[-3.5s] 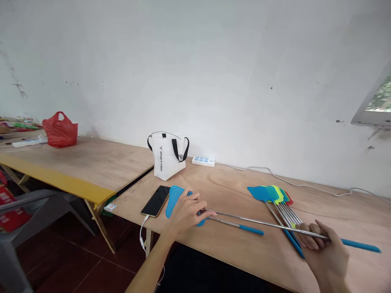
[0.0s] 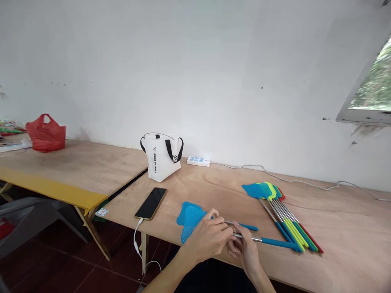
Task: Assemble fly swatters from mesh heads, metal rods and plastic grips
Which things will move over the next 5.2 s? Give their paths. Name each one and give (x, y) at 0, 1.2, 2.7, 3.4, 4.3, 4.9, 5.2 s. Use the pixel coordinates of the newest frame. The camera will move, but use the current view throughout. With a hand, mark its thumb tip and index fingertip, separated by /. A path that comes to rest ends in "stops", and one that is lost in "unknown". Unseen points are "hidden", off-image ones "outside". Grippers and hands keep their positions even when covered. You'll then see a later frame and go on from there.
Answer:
blue telescopic fly swatter: (241, 236) (220, 220) (249, 235) (267, 223) (239, 234) (260, 226) (270, 245)
blue telescopic fly swatter: (220, 221) (218, 211) (211, 207) stops
left hand: (234, 235)/(226, 241) (202, 215)/(207, 215) (234, 235)/(228, 232) (212, 214)/(207, 217) (231, 236)/(223, 234) (219, 220)/(213, 223) (234, 234)/(225, 236)
right hand: (235, 223)/(238, 243) (230, 223)/(230, 222) (245, 221)/(251, 243) (299, 217)/(315, 239) (232, 223)/(244, 246) (290, 215)/(299, 236) (259, 220)/(259, 243)

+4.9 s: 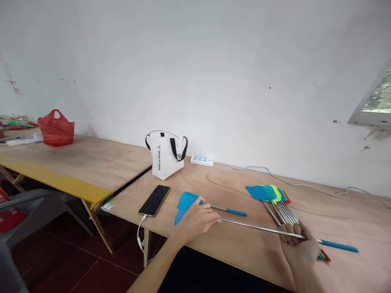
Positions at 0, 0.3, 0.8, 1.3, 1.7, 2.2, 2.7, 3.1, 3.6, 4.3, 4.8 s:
blue telescopic fly swatter: (264, 229) (273, 248) (247, 221) (237, 234) (234, 231) (279, 229) (276, 225) (247, 234) (239, 233) (213, 212) (213, 213)
left hand: (221, 220)/(215, 223) (236, 235)/(227, 236) (220, 217)/(216, 221) (233, 236)/(223, 236) (232, 234)/(221, 234) (223, 223)/(215, 225) (217, 207)/(212, 210) (232, 226)/(231, 231) (232, 230)/(226, 230) (209, 212)/(206, 214) (212, 219)/(209, 211)
right hand: (295, 218)/(304, 240) (262, 222)/(262, 245) (268, 213)/(272, 235) (240, 223)/(241, 247) (236, 221)/(239, 245) (312, 218)/(328, 243) (318, 225)/(325, 246) (264, 225)/(259, 244) (240, 222)/(236, 248) (220, 227)/(227, 249) (228, 223)/(235, 245)

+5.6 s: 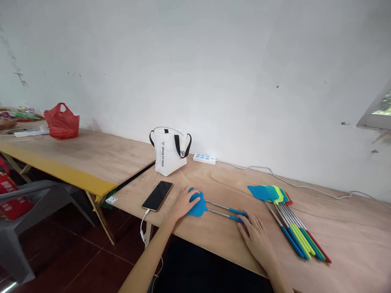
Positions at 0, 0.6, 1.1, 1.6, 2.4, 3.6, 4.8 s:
blue telescopic fly swatter: (216, 212) (227, 224) (234, 232) (228, 226) (217, 212) (221, 211) (222, 213)
left hand: (200, 198)/(201, 195) (219, 219)/(217, 218) (225, 226)/(224, 226) (216, 216)/(216, 218) (190, 195)/(188, 192) (194, 196)/(196, 193) (195, 197)/(197, 194)
right hand: (240, 225)/(236, 217) (225, 228)/(221, 220) (228, 225)/(224, 228) (228, 226)/(225, 224) (249, 224)/(247, 212) (248, 224)/(252, 213) (251, 224)/(255, 214)

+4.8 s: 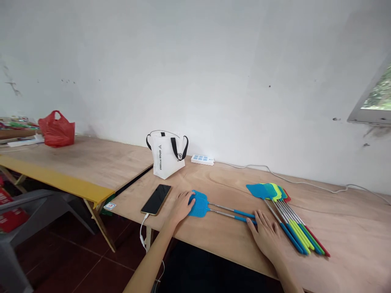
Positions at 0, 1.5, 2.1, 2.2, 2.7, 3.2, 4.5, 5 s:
blue telescopic fly swatter: (221, 213) (222, 211) (222, 211) (221, 210) (222, 211) (221, 210) (222, 205) (223, 206)
left hand: (194, 198)/(196, 196) (196, 201)/(198, 194) (194, 199)/(196, 194) (194, 199)/(196, 193) (194, 199)/(195, 193) (195, 194)/(194, 189) (195, 191)/(194, 186) (198, 196)/(196, 193)
right hand: (250, 222)/(255, 213) (251, 223)/(254, 213) (250, 220)/(252, 213) (250, 220)/(253, 216) (248, 220)/(254, 226) (248, 221)/(250, 219) (253, 220)/(256, 213) (253, 221)/(255, 216)

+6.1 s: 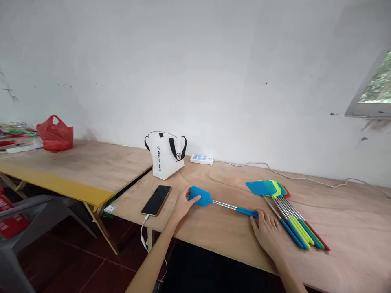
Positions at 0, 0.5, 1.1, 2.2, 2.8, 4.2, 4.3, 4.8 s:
blue telescopic fly swatter: (223, 205) (223, 205) (224, 208) (247, 203) (255, 206) (264, 208) (265, 209) (273, 208)
blue telescopic fly swatter: (224, 203) (224, 201) (224, 204) (249, 201) (258, 205) (267, 207) (268, 207) (276, 207)
left hand: (200, 196)/(196, 189) (198, 195)/(194, 187) (200, 206)/(197, 191) (199, 201)/(199, 193) (200, 203)/(200, 197) stops
right hand: (253, 219)/(255, 213) (253, 219)/(255, 212) (253, 219)/(251, 208) (256, 221)/(251, 210) (263, 222)/(261, 212) (270, 219)/(277, 208) (272, 220)/(284, 209) (281, 220)/(289, 212)

